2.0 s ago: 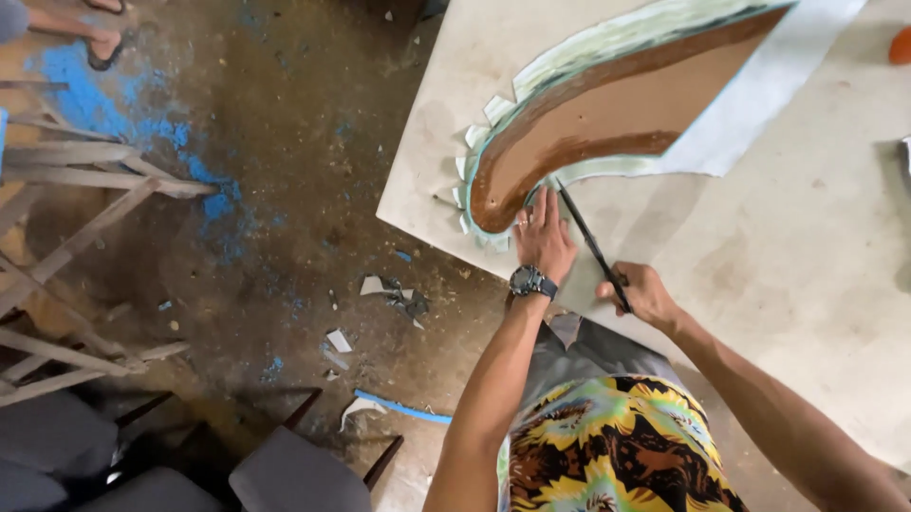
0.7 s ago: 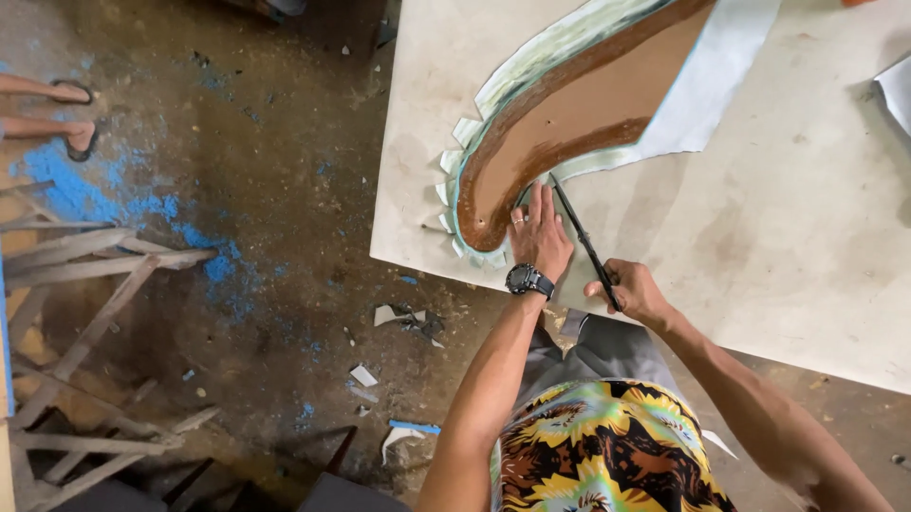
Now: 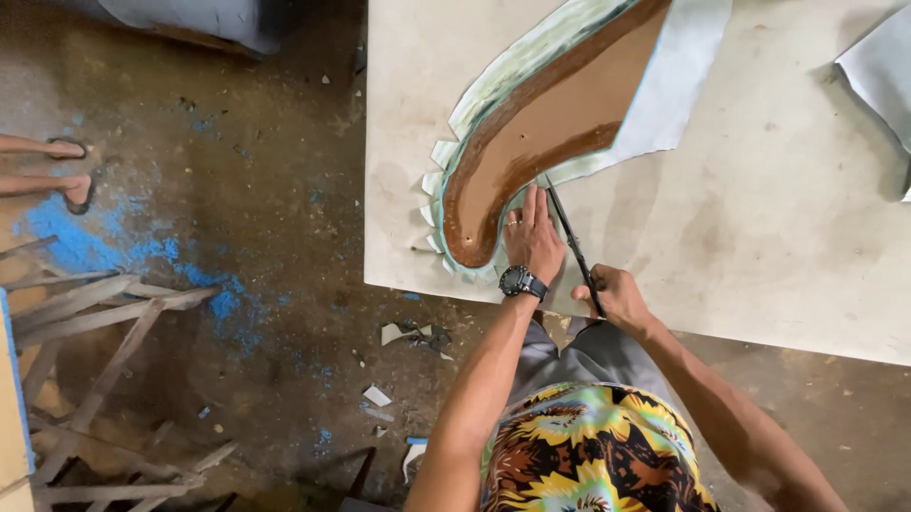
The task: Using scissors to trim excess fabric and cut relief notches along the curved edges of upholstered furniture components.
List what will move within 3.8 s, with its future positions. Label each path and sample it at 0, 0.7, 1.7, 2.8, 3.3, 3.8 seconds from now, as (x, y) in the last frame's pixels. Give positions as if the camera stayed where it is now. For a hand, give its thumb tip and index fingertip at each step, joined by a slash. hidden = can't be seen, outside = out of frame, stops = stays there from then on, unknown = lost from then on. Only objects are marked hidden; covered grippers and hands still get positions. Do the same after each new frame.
black scissors: (575, 249) (595, 247) (605, 240) (788, 216) (770, 206) (770, 206)
left hand: (547, 221)/(542, 188) (566, 211)/(564, 177) (576, 214)/(582, 173) unknown
right hand: (566, 294)/(587, 297) (581, 290)/(598, 297) (586, 281)/(604, 289) (744, 258)/(762, 268) (663, 281)/(715, 277) (510, 284)/(531, 297)

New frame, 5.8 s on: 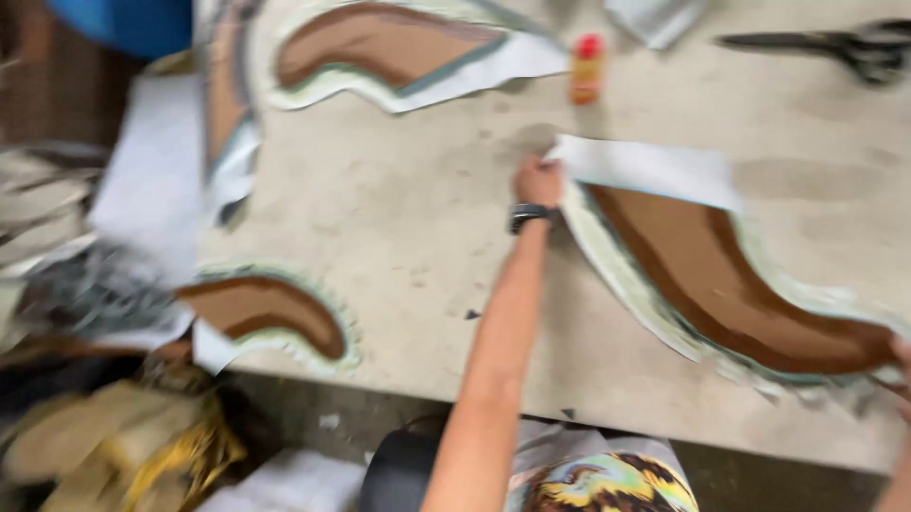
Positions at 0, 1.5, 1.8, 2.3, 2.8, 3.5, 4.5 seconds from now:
curved brown panel with notched fabric: (705, 277) (399, 218) stops
larger curved brown panel with pointed fabric: (387, 47) (387, 47) (393, 41) (384, 44) (434, 150) (712, 285) (695, 275)
left hand: (551, 163)/(550, 167) (280, 121)/(276, 120) (291, 76)/(292, 84) (280, 62)/(283, 66) (294, 149)/(294, 150) (512, 305)/(517, 307) (542, 302)/(535, 292)

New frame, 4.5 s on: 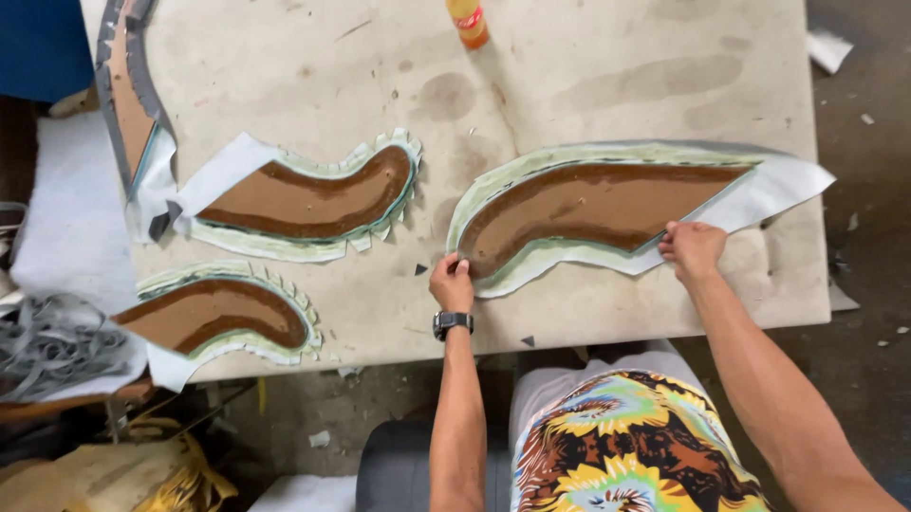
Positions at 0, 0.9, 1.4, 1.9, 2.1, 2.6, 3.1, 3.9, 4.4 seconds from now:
black scissors: hidden hidden (568, 353) (560, 371) (544, 347) (545, 341) (571, 367) (554, 324) (568, 348)
left hand: (464, 261)/(455, 253) (472, 304)/(473, 307) (502, 305)/(505, 313) (500, 298)/(507, 308) (511, 297)/(512, 308) (511, 295)/(513, 306) (505, 294)/(512, 307) (526, 285)/(533, 301) (518, 281)/(531, 298)

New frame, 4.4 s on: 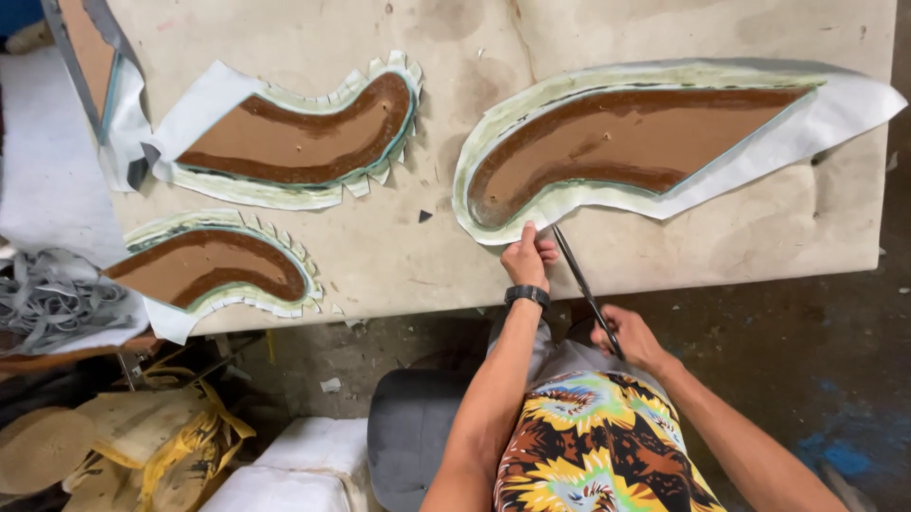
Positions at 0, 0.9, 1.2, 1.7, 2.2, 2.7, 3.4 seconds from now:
black scissors: (587, 292) (582, 260) (579, 262) (581, 278) (580, 266) stops
left hand: (531, 222)/(545, 240) (553, 220)/(557, 236) (551, 221)/(557, 235) (561, 211)/(564, 231) (567, 216)/(566, 229) (563, 217)/(566, 230) (582, 212)/(581, 224)
right hand: (581, 335)/(594, 333) (574, 302)/(591, 303) (568, 302)/(587, 304) (565, 318)/(578, 323) (561, 304)/(578, 309) (557, 315)/(573, 320) (556, 300)/(572, 311)

